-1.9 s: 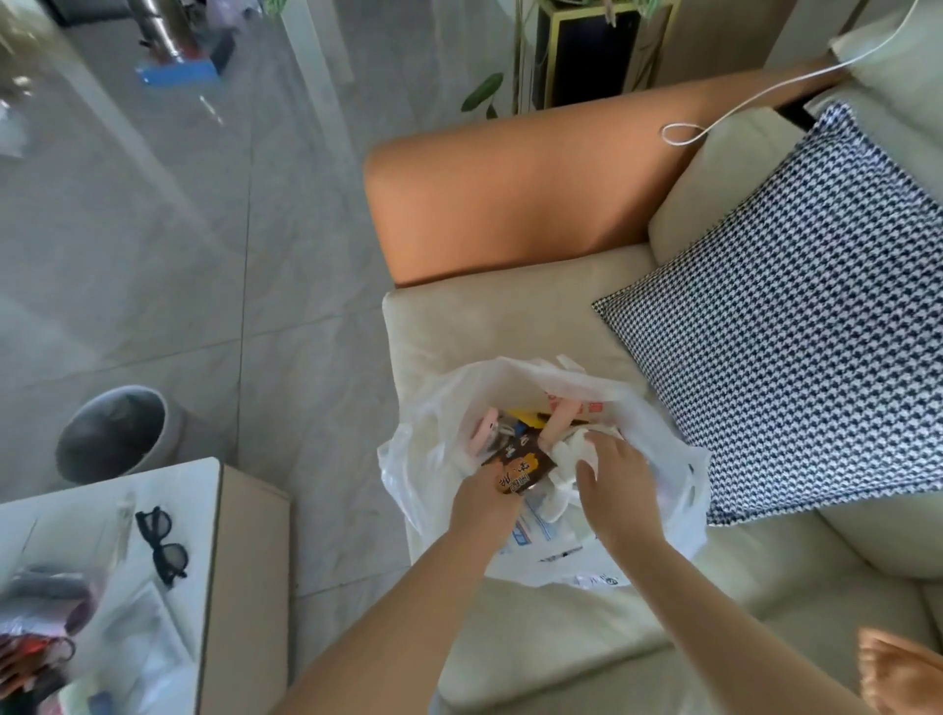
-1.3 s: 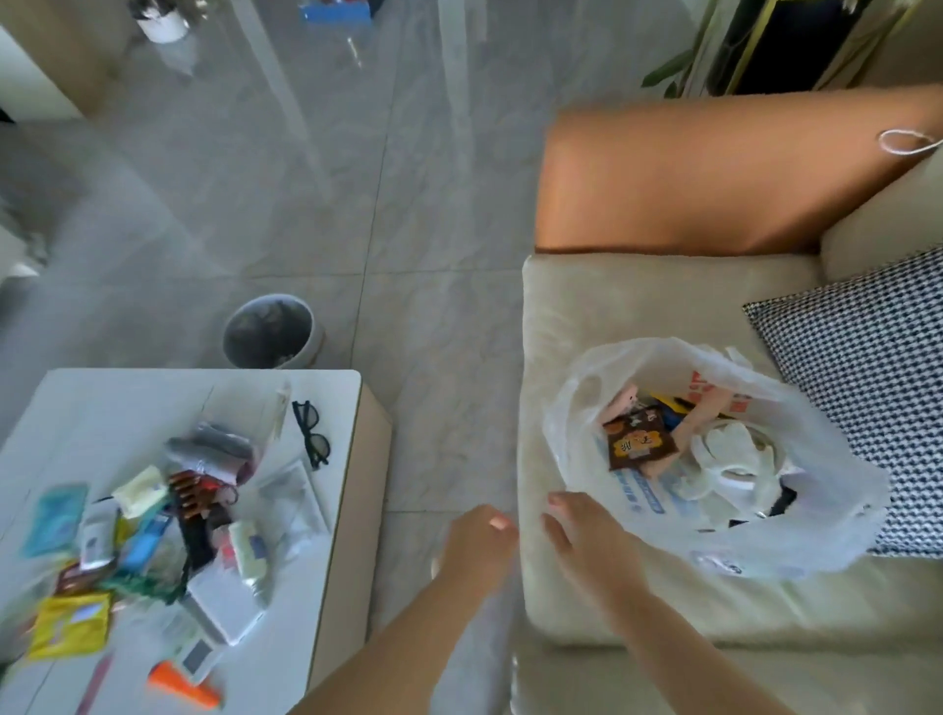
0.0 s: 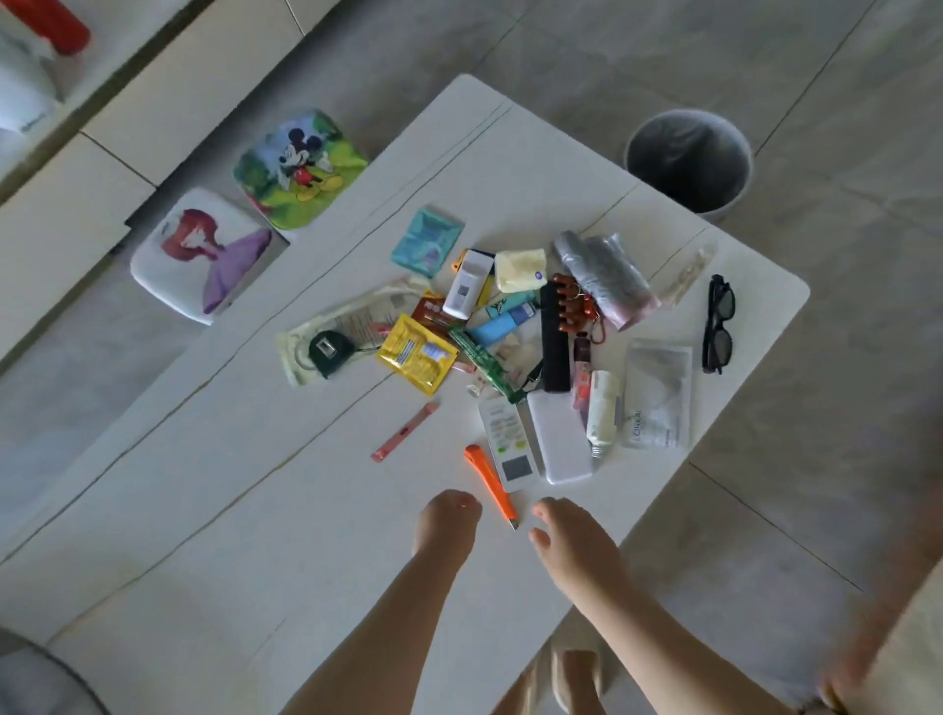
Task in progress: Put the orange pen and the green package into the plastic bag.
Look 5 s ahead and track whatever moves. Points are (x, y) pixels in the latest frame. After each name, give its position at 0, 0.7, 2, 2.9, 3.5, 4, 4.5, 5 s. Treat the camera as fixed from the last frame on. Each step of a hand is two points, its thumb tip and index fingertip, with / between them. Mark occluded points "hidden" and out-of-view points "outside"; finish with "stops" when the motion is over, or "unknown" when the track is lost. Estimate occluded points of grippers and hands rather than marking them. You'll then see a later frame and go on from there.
orange pen: (491, 484) (439, 445) (410, 411) (430, 410) (657, 391) outside outside outside
thin red stick packet: (405, 431) (405, 431) (418, 413) (436, 413) (679, 447) outside outside hidden
long green package: (485, 363) (485, 363) (476, 363) (545, 371) (892, 515) outside outside outside
left hand: (469, 500)/(475, 501) (436, 459)/(439, 463) (407, 426)/(405, 430) (439, 426)/(435, 425) (713, 447)/(688, 443) outside outside outside
right hand: (531, 514)/(532, 500) (478, 474)/(474, 455) (484, 376)/(491, 362) (513, 393)/(516, 382) (806, 489)/(813, 473) outside outside outside

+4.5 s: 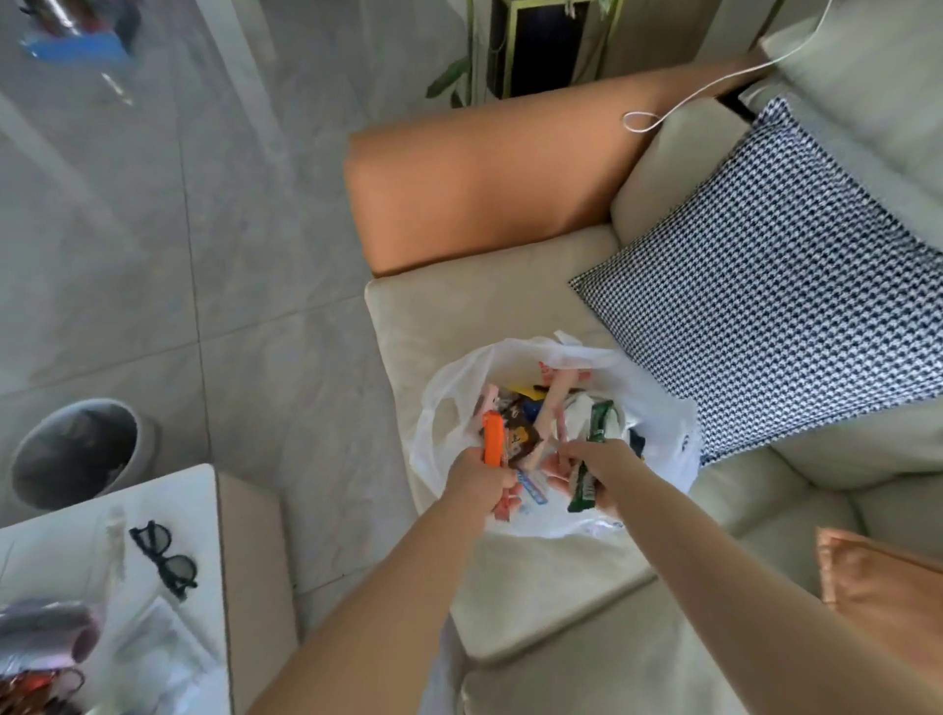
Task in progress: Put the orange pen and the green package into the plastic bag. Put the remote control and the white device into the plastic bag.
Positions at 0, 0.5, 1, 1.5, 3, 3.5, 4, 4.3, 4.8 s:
orange pen: (494, 441) (512, 412) (503, 401) stops
long green package: (592, 454) (545, 407) (538, 394) stops
white remote control: outside outside outside outside outside outside outside (118, 689) (435, 464)
white power bank: outside outside outside outside outside outside outside (181, 668) (504, 468)
left hand: (512, 479)/(506, 466) (532, 424)/(520, 398) (471, 507)/(469, 488) outside outside outside outside outside/(102, 709) (425, 474)/(427, 474)
right hand: (555, 458)/(556, 459) (552, 413)/(555, 399) (520, 455)/(505, 447) outside/(216, 702) outside outside outside (245, 632)/(220, 677) (520, 474)/(511, 478)

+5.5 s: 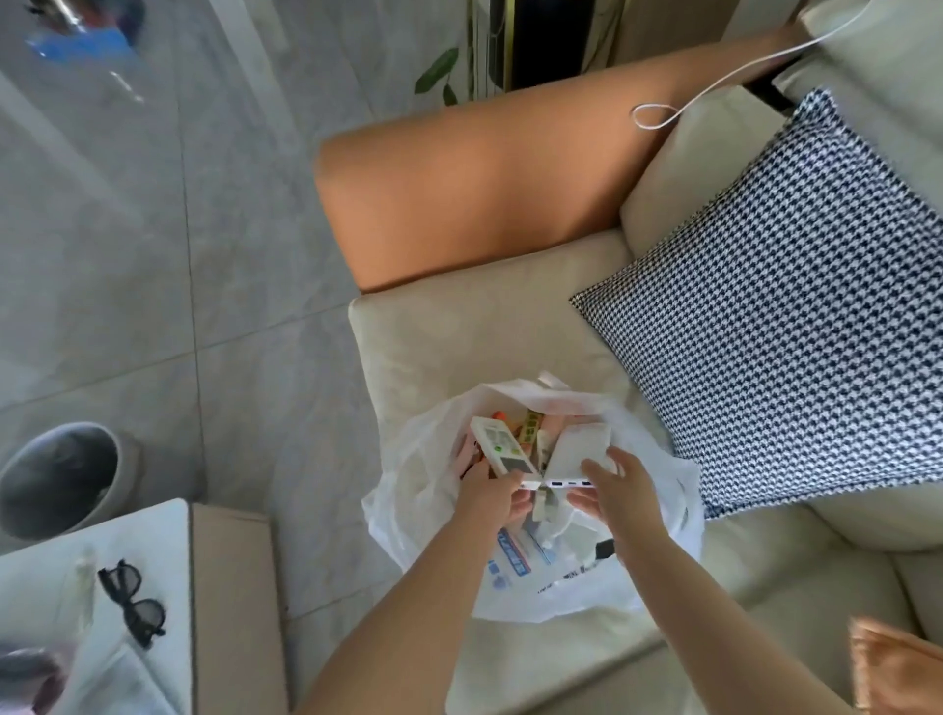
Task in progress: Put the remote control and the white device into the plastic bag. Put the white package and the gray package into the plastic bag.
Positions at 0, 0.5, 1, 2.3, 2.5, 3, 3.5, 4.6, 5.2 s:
white remote control: (504, 451) (499, 421) stops
white power bank: (576, 454) (566, 452) (562, 425) stops
small white package: outside outside outside outside outside outside (7, 641) (512, 456) (470, 475)
flat gray package: (118, 681) (118, 681) (118, 681) (130, 707) (144, 704) (82, 696) (169, 619) (562, 480) (569, 482)
left hand: (522, 475)/(510, 467) (512, 500)/(520, 500) (420, 592)/(420, 577) outside outside outside outside (513, 471)/(511, 453) (419, 551)/(430, 530)
right hand: (580, 466)/(598, 449) (572, 491)/(581, 470) (439, 567)/(435, 540) outside/(151, 688) outside/(165, 688) (80, 706)/(69, 701) (148, 661)/(137, 619) (573, 494)/(588, 461) (477, 533)/(471, 518)

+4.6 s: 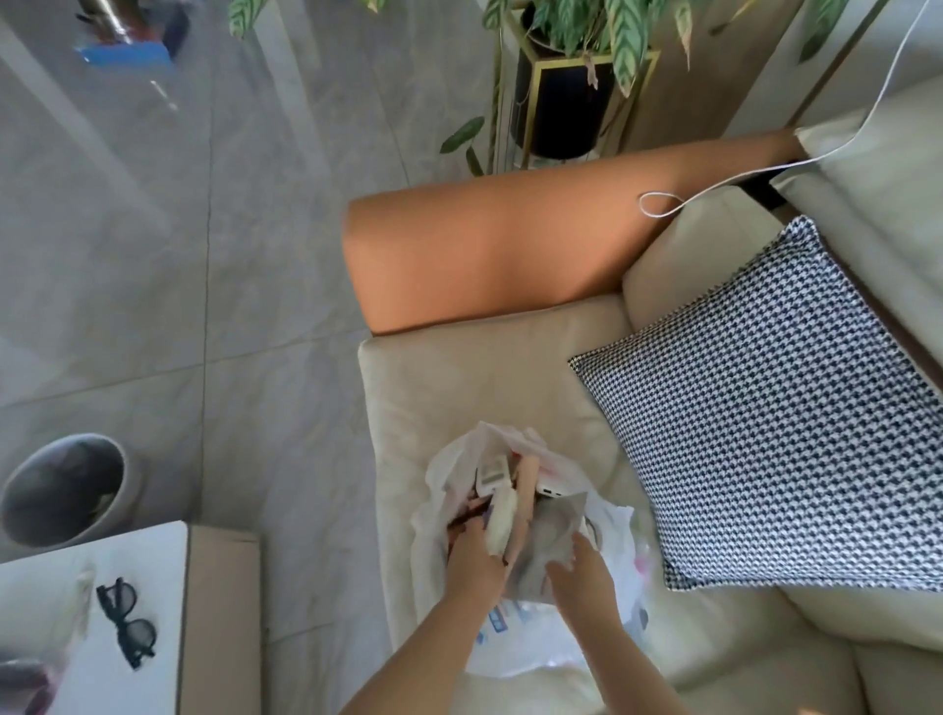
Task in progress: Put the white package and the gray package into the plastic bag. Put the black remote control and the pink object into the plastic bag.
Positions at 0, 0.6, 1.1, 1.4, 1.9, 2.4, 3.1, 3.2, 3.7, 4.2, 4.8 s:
small white package: (501, 520) (473, 526) stops
black remote control: outside outside outside outside outside outside outside outside outside outside (393, 590)
pink cream tube: outside outside outside outside outside outside outside outside outside (171, 683) (492, 563)
black and silver clip tool: hidden hidden hidden hidden hidden hidden outside outside outside outside (452, 575)
left hand: (501, 539)/(500, 519) (408, 615)/(419, 592) outside outside outside outside outside outside outside outside (362, 603)/(373, 607)
right hand: (554, 568)/(570, 534) (462, 600)/(458, 583) outside outside outside outside outside outside outside outside (435, 583)/(446, 573)

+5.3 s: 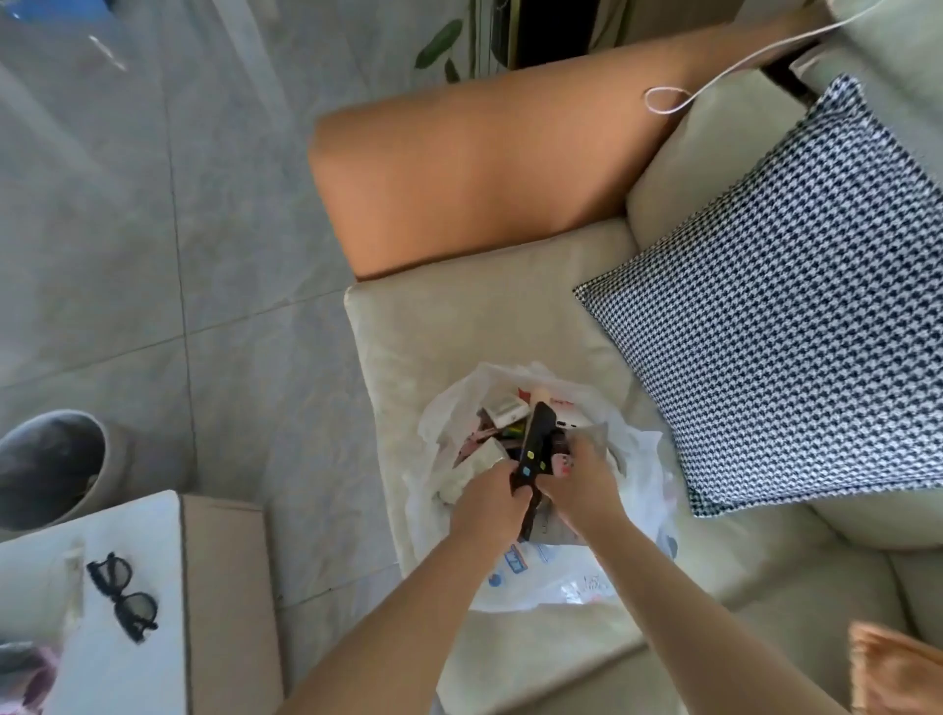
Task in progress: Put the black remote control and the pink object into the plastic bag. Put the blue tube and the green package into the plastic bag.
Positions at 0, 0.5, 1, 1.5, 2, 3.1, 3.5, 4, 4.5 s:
white plastic bag: (542, 489) (535, 501) (553, 491) (575, 508) (602, 478) stops
pink cream tube: (561, 460) (563, 493) stops
left hand: (526, 479)/(526, 473) (471, 436)/(434, 398) (469, 368)/(484, 378) (492, 378)/(506, 395) (420, 421)/(393, 396) outside outside outside outside
right hand: (537, 476)/(555, 444) (611, 445)/(612, 421) (696, 459)/(682, 431) (759, 491)/(737, 456) (561, 475)/(544, 455) outside outside outside outside

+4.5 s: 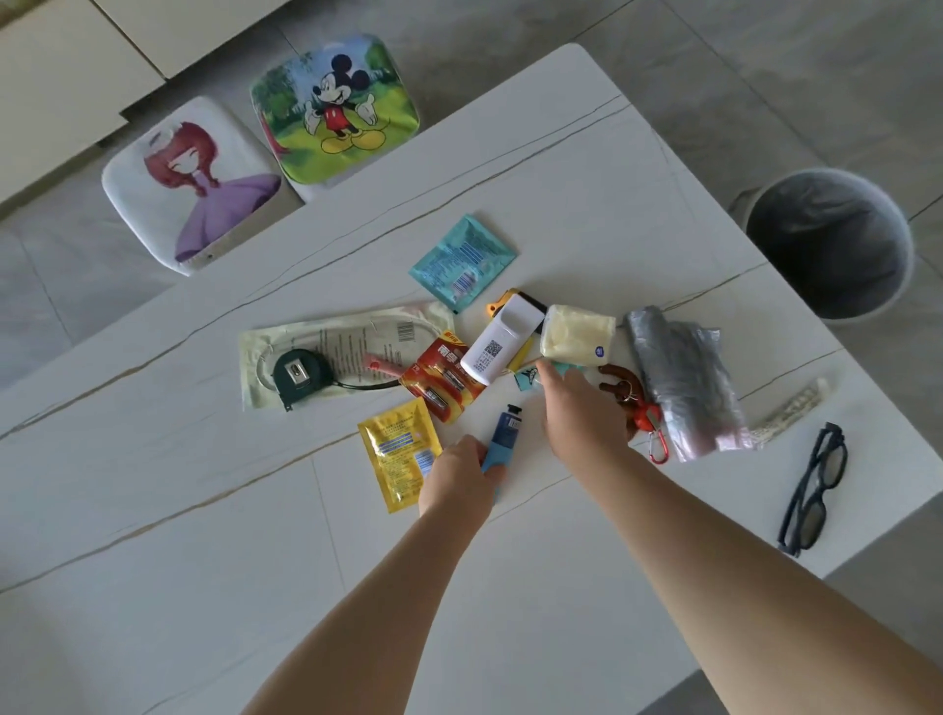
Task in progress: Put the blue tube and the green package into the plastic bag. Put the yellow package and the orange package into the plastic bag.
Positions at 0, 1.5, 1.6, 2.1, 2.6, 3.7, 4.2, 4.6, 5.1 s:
blue tube: (501, 441) outside hidden hidden outside hidden hidden hidden hidden
small teal-green package: (536, 374) outside hidden hidden hidden hidden hidden hidden hidden
left hand: (497, 459)/(482, 453) outside unknown
right hand: (555, 387)/(542, 347) outside unknown

